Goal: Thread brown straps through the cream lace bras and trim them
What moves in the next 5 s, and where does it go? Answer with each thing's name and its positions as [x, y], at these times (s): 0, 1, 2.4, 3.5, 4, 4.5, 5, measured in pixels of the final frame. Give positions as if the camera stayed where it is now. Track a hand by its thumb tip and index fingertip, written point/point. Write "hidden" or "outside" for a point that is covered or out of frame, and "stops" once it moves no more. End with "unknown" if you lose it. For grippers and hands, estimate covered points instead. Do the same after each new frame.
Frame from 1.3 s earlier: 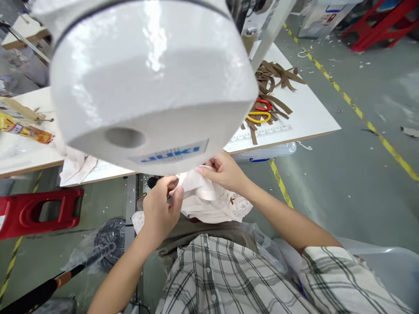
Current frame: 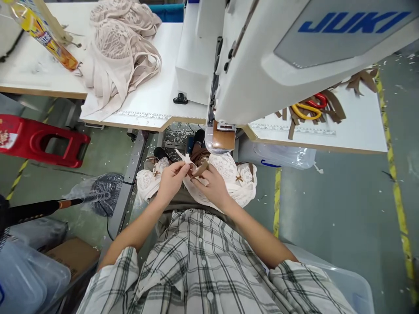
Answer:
cream lace bra with brown straps: [221, 179] [240, 179] [227, 176] [228, 179] [218, 185] [247, 182] [238, 162]
red and yellow scissors: [305, 107] [304, 87] [231, 188] [269, 158] [319, 95] stops
left hand: [191, 166]/[193, 170] [219, 171]/[209, 181] [207, 167]/[208, 174] [193, 161]/[195, 158] [199, 164]/[197, 168] [233, 156]/[228, 167] [218, 145]/[221, 138]
right hand: [195, 178]/[192, 177] [321, 94]/[316, 84] [230, 194]/[227, 182] [262, 162]/[264, 153] [233, 178]/[227, 168] [248, 149]/[244, 150] [235, 115]/[237, 115]

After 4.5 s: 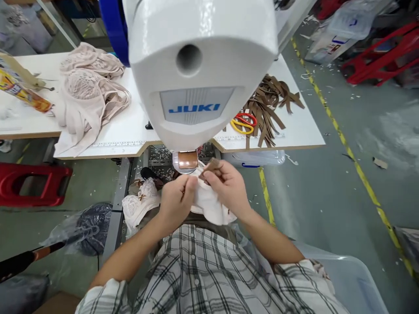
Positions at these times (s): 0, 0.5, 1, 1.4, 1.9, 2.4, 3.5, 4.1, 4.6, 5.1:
cream lace bra with brown straps: [209, 201] [203, 181] [203, 178] [205, 178] [205, 179] [206, 180] [204, 189] [205, 193] [194, 200] [206, 198]
left hand: [194, 179]/[194, 188] [183, 169]/[186, 161] [182, 168]/[185, 160] [183, 167]/[185, 160] [182, 168]/[184, 163] [179, 169]/[181, 163] [173, 177]/[177, 171] [192, 201]/[192, 202] [126, 197]/[140, 199] [210, 235]/[211, 229]
right hand: [204, 171]/[204, 171] [193, 142]/[194, 141] [191, 139]/[195, 141] [191, 138]/[194, 140] [192, 138]/[192, 140] [195, 140]/[193, 141] [204, 160]/[206, 169] [205, 227]/[202, 230] [228, 216]/[225, 205] [204, 226]/[199, 217]

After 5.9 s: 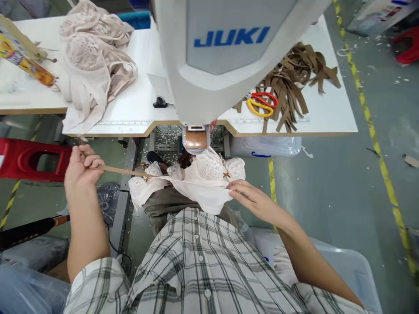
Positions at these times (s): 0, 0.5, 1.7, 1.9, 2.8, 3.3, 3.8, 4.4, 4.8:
cream lace bra with brown straps: [206, 181] [201, 182] [206, 175] [209, 171] [205, 171] [208, 168] [210, 170] [210, 168] [215, 167]
right hand: [234, 193]/[231, 198] [235, 182]/[238, 180] [208, 165]/[207, 166] [201, 171]/[200, 171] [218, 177]/[211, 177] [207, 176]/[204, 178] [206, 181]/[205, 185] [218, 178]/[222, 175] [218, 180]/[222, 179]

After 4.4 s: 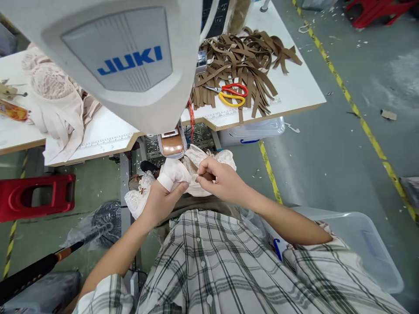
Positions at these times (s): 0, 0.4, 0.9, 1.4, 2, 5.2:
cream lace bra with brown straps: [190, 172] [194, 170] [196, 170] [194, 170] [182, 165] [192, 158]
left hand: [188, 182]/[189, 178] [192, 184]/[190, 183] [194, 178]/[189, 176] [192, 173]/[187, 173] [173, 186]/[166, 155] [184, 161]/[172, 139]
right hand: [199, 179]/[202, 176] [200, 182]/[203, 180] [195, 178]/[197, 180] [196, 175]/[200, 179] [180, 147]/[190, 146] [173, 116]/[164, 105]

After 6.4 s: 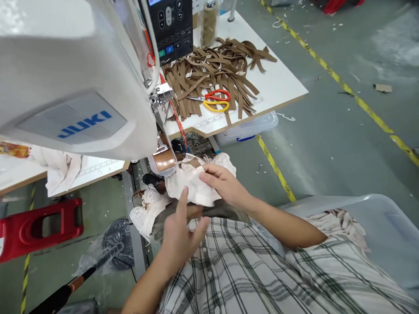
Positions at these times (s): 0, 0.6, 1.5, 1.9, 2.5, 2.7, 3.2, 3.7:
cream lace bra with brown straps: [195, 183] [194, 188] [198, 183] [193, 185] [181, 194] [182, 195] [178, 197] [177, 198]
red and yellow scissors: [213, 100] [213, 100] [213, 100] [211, 105] [194, 198] [192, 201] [189, 205] [183, 208]
left hand: [203, 216]/[191, 192] [183, 193]/[187, 201] [169, 189]/[171, 197] [163, 189]/[171, 193] [161, 192]/[168, 199] [164, 196]/[168, 202] [159, 194]/[166, 201] [160, 194]/[166, 204]
right hand: [195, 178]/[194, 183] [187, 191]/[186, 192] [198, 147]/[193, 145] [213, 103]/[214, 95] [199, 204]/[193, 192] [197, 205]/[191, 194] [199, 209]/[189, 195] [194, 207]/[187, 196]

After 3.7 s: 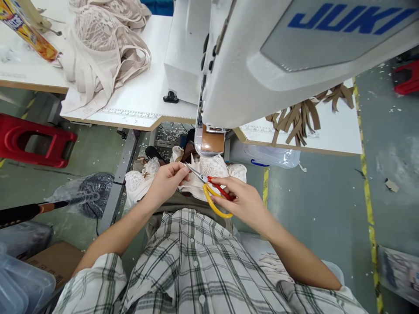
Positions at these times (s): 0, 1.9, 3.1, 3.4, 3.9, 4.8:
cream lace bra with brown straps: [206, 179] [218, 174] [215, 159] [215, 159] [220, 161] [225, 162]
red and yellow scissors: [213, 191] [299, 92] stops
left hand: [191, 166]/[189, 178] [222, 226]/[216, 159] [212, 166]/[211, 138] [213, 165]/[210, 138] stops
right hand: [213, 195]/[210, 182] [235, 151]/[230, 151] [222, 111]/[222, 117] [223, 111]/[225, 119] [233, 111]/[226, 113] [239, 133]/[232, 134]

